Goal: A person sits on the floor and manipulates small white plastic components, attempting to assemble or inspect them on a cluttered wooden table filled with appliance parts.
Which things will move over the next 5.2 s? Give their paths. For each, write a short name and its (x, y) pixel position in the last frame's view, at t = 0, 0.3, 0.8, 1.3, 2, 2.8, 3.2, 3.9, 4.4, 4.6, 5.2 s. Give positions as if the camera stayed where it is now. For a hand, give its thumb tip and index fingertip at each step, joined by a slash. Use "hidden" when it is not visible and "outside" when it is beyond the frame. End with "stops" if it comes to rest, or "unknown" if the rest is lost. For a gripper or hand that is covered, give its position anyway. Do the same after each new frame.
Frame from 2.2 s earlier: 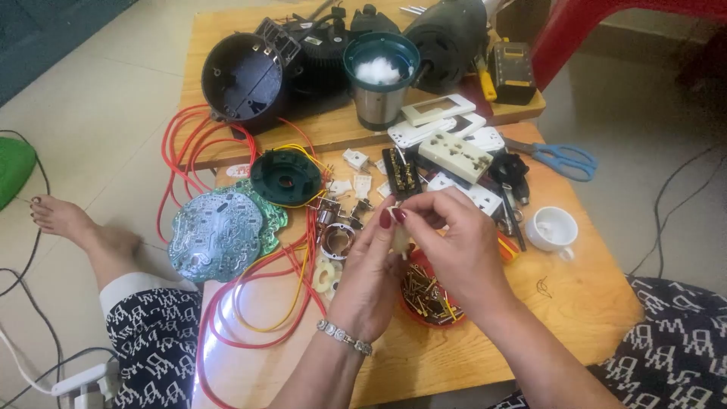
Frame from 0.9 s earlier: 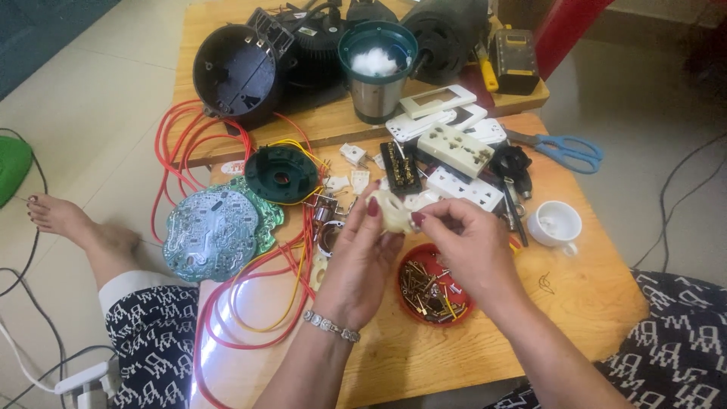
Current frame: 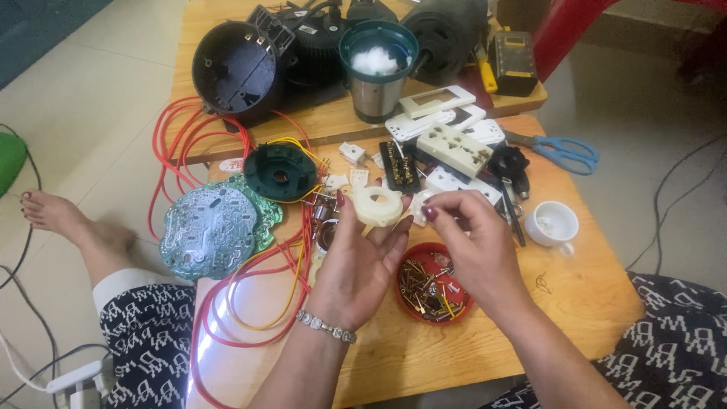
cream plastic ring housing: (377, 206) (388, 206) (387, 206) (390, 219) (409, 225) (408, 231) (408, 237) (418, 244) (410, 236) (429, 242) (419, 243)
small white cotton wad: (420, 207) (413, 210) (412, 209) (418, 208) (421, 207) (410, 210) (407, 221) (412, 226) (415, 229) (419, 227) (432, 221)
left hand: (338, 196)/(381, 194) (357, 200)/(387, 191) (363, 203)/(383, 185) (371, 211)/(388, 195) (385, 224)/(404, 213) (398, 228)/(402, 202) (400, 228)/(398, 206) (412, 234)/(419, 221) (405, 227)/(406, 217) (421, 238)/(430, 226) (415, 234)/(413, 218)
right hand: (437, 212)/(424, 206) (421, 217)/(418, 208) (418, 220)/(416, 205) (421, 226)/(420, 201) (430, 221)/(423, 211) (427, 223)/(416, 214) (422, 236)/(412, 224) (430, 228)/(422, 217) (427, 241)/(417, 233) (444, 226)/(435, 217) (428, 234)/(422, 224)

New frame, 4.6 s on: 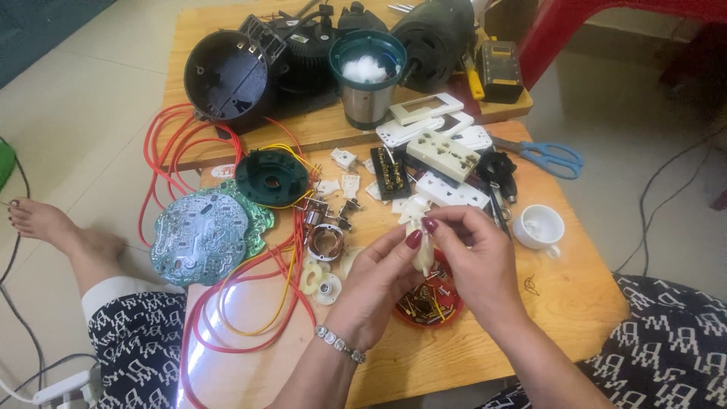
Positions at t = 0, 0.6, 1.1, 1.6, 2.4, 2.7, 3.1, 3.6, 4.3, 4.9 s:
cream plastic ring housing: (420, 244) (411, 246) (404, 240) (390, 239) (413, 238) (412, 233) (404, 242) (396, 259) (380, 248) (395, 254)
small white cotton wad: (411, 230) (424, 224) (433, 219) (401, 231) hidden hidden hidden hidden hidden hidden
left hand: (413, 240)/(421, 229) (406, 237)/(404, 222) (383, 233)/(402, 225) (374, 230)/(384, 221) (406, 231)/(409, 221) (414, 247)/(417, 217) (399, 245)/(414, 230) (393, 230)/(421, 232) (348, 203)/(402, 228) (392, 231)/(401, 215)
right hand: (435, 229)/(427, 220) (419, 237)/(413, 227) (444, 224)/(438, 214) (413, 241)/(406, 231) (426, 231)/(415, 231) (428, 230)/(416, 226) (415, 251)/(405, 249) (410, 273)/(402, 278) (380, 275)/(376, 274) (403, 255)/(403, 247)

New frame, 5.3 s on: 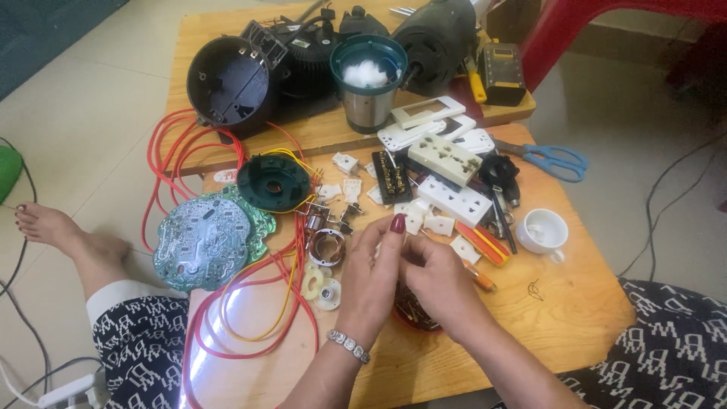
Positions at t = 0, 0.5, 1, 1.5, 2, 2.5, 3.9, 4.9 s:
left hand: (397, 229)/(401, 225) (405, 245)/(429, 226) (375, 221)/(400, 233) (400, 224)/(390, 220) (390, 231)/(406, 245) (377, 231)/(398, 242) (383, 228)/(412, 228) (410, 239)/(413, 233)
right hand: (392, 260)/(384, 255) (398, 259)/(399, 266) (381, 274)/(385, 273) (381, 269)/(383, 263) (385, 270)/(375, 265) (398, 268)/(388, 264) (389, 272)/(375, 266) (390, 273)/(386, 269)

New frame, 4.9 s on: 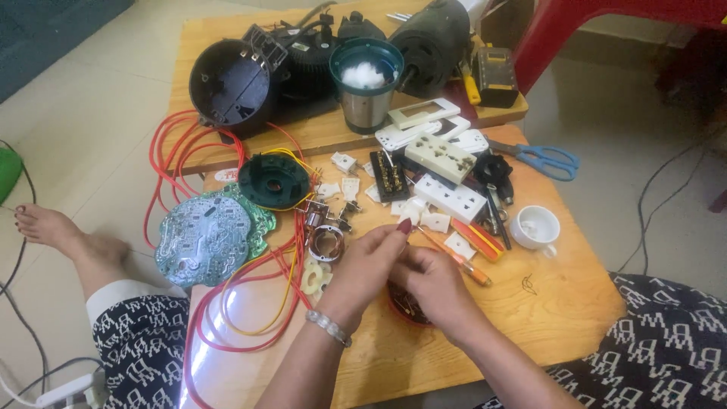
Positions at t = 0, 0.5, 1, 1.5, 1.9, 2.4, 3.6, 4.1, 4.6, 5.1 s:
left hand: (407, 234)/(410, 230) (364, 208)/(402, 248) (366, 209)/(405, 226) (382, 225)/(408, 231) (383, 222)/(402, 216) (372, 207)/(412, 222) (391, 229)/(410, 212) (397, 241)/(393, 212) (379, 207)/(418, 220) (387, 227)/(405, 216)
right hand: (387, 268)/(383, 265) (381, 270)/(371, 265) (394, 274)/(384, 268) (388, 273)/(379, 271) (401, 265)/(395, 262) (395, 267)/(391, 267) (395, 275)/(385, 273) (399, 273)/(398, 277) (390, 272)/(383, 276) (400, 275)/(396, 273)

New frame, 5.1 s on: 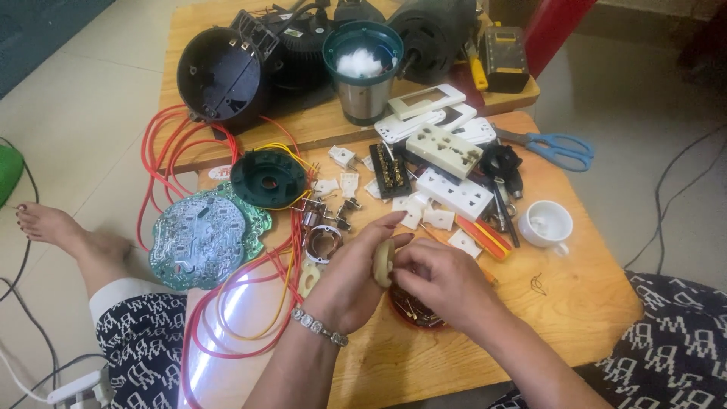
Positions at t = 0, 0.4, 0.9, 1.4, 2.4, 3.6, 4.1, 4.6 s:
cream plastic ring housing: (383, 262) (385, 259) (387, 259) (388, 259) (356, 239) (355, 240) (363, 246) (363, 246)
small white cotton wad: hidden hidden hidden (387, 244) (361, 233) (364, 238) hidden hidden
left hand: (384, 229)/(404, 215) (385, 218)/(389, 195) (399, 238)/(413, 223) (374, 212)/(389, 206) (301, 202)/(364, 188) (309, 200)/(365, 191) (310, 215)/(375, 199) (313, 216)/(376, 198)
right hand: (399, 277)/(396, 275) (386, 277)/(375, 276) (388, 296)/(387, 291) (395, 244)/(393, 243) (369, 242)/(369, 236) (377, 243)/(369, 237) (369, 235)/(364, 231) (364, 237)/(363, 232)

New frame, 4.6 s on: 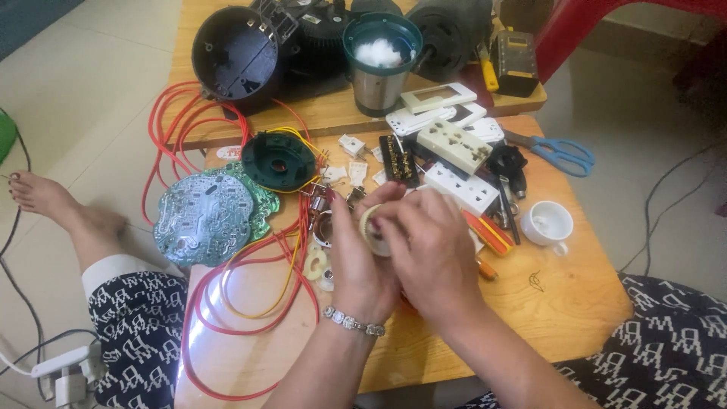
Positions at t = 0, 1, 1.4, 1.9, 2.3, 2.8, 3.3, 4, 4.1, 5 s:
cream plastic ring housing: (376, 231) (373, 216) (369, 215) (380, 227) (379, 223) (376, 229) (382, 233) (383, 229) (385, 231) (389, 227)
small white cotton wad: hidden (378, 217) (375, 222) (380, 222) (394, 219) (410, 216) (378, 216) (377, 213) (381, 207) (409, 216)
left hand: (328, 197)/(391, 184) (319, 180)/(385, 167) (316, 176)/(386, 167) (326, 192)/(397, 180) (323, 194)/(394, 184) (355, 198)/(364, 190) (372, 197)/(392, 188) (365, 192)/(386, 176) (371, 193)/(391, 176) (368, 194)/(398, 180)
right hand: (379, 220)/(378, 216) (394, 213)/(391, 210) (385, 221)/(383, 219) (393, 217)/(388, 212) (383, 235)/(380, 229) (427, 217)/(421, 209) (390, 232)/(380, 213) (390, 226)/(384, 219) (397, 220)/(392, 214) (416, 223)/(412, 214)

